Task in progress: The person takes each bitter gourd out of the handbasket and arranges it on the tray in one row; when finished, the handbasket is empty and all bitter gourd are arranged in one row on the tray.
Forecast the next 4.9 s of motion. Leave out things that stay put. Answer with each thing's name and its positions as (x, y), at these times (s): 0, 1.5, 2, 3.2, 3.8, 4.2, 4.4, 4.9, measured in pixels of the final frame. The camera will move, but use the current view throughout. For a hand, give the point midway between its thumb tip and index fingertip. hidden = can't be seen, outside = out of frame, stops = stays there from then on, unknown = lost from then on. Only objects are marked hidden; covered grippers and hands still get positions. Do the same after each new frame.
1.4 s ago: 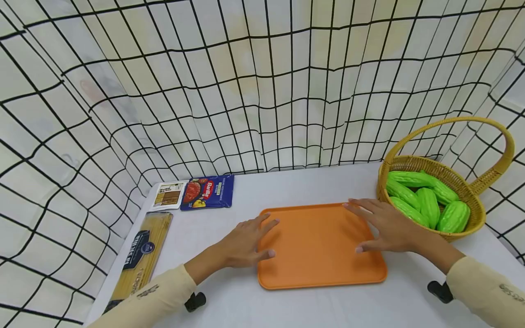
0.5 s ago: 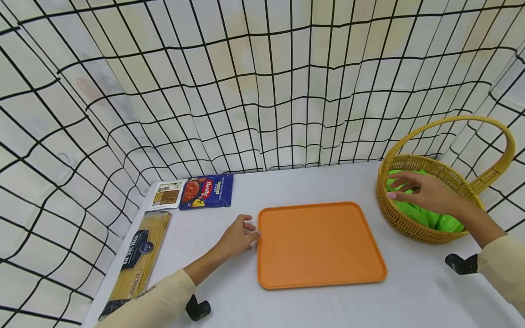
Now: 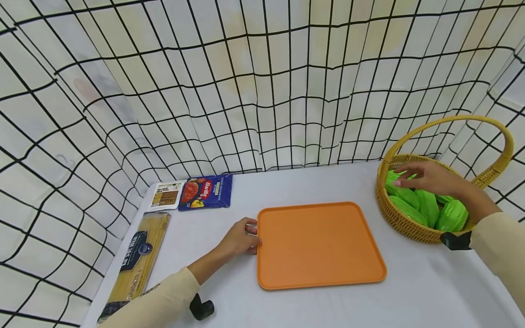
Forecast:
green bitter gourd: (404, 194) (403, 192) (402, 193) (419, 191) (419, 193) (415, 197) (413, 204) (395, 215)
right hand: (383, 178) (387, 185) (385, 186) (404, 176) (404, 178) (400, 185) (397, 190) (376, 200)

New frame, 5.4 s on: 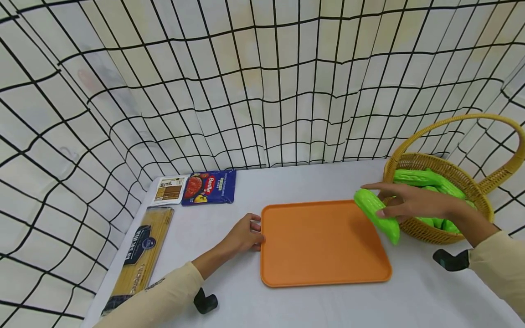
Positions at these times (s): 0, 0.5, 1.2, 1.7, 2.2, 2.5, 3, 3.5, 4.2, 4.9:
green bitter gourd: (378, 215) (353, 219) (327, 219) (312, 219) (303, 220) (296, 221) (287, 221) (281, 222) (279, 223) (275, 224)
right hand: (359, 200) (336, 203) (312, 203) (298, 204) (291, 205) (284, 206) (275, 206) (269, 207) stops

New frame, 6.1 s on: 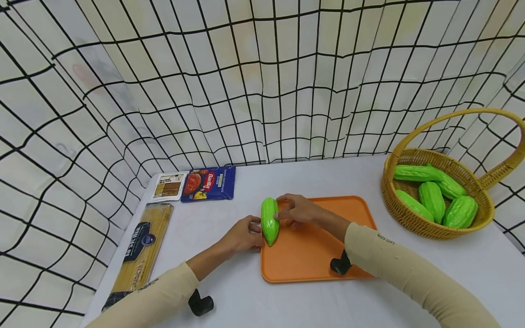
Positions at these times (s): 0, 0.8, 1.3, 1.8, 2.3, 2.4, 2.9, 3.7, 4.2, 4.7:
green bitter gourd: (415, 206) (415, 206) (415, 206) (415, 206) (415, 206) (415, 206) (415, 206) (417, 205) (415, 198) (423, 194)
right hand: (266, 208) (301, 202) (343, 194) (385, 180) (392, 181) (392, 181) (386, 185) (387, 193) (390, 185) (393, 177)

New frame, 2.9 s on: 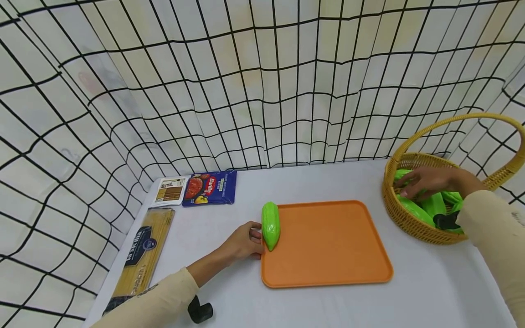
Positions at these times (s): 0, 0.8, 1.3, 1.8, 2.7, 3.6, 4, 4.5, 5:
green bitter gourd: (417, 211) (416, 210) (414, 203) (423, 199) (428, 197) (408, 214) (383, 222) (360, 227) (341, 229)
right hand: (387, 190) (387, 198) (391, 190) (393, 182) (395, 179) (375, 196) (354, 205) (332, 210) (319, 213)

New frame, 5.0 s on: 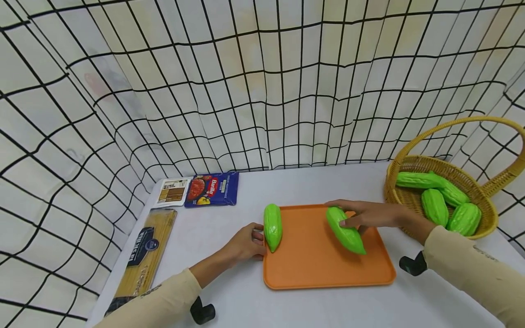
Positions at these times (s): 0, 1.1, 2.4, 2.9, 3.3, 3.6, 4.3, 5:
green bitter gourd: (345, 231) (315, 228) (294, 224) stops
right hand: (321, 214) (297, 211) (279, 207) (277, 209) (277, 209) (277, 209) (284, 207) (311, 205)

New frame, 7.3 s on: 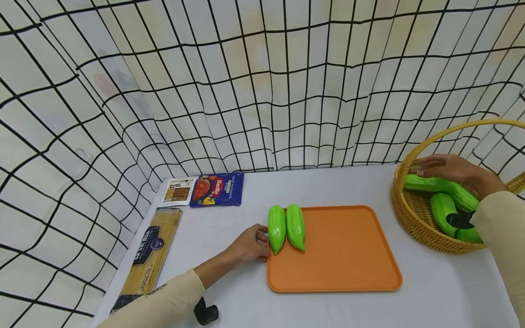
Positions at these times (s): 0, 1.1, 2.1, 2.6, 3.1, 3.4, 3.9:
green bitter gourd: (427, 184) (426, 191) (426, 189) (430, 184) (434, 186) (437, 189) (446, 195)
right hand: (406, 167) (404, 182) (403, 185) (407, 178) (413, 172) (413, 173) (415, 177)

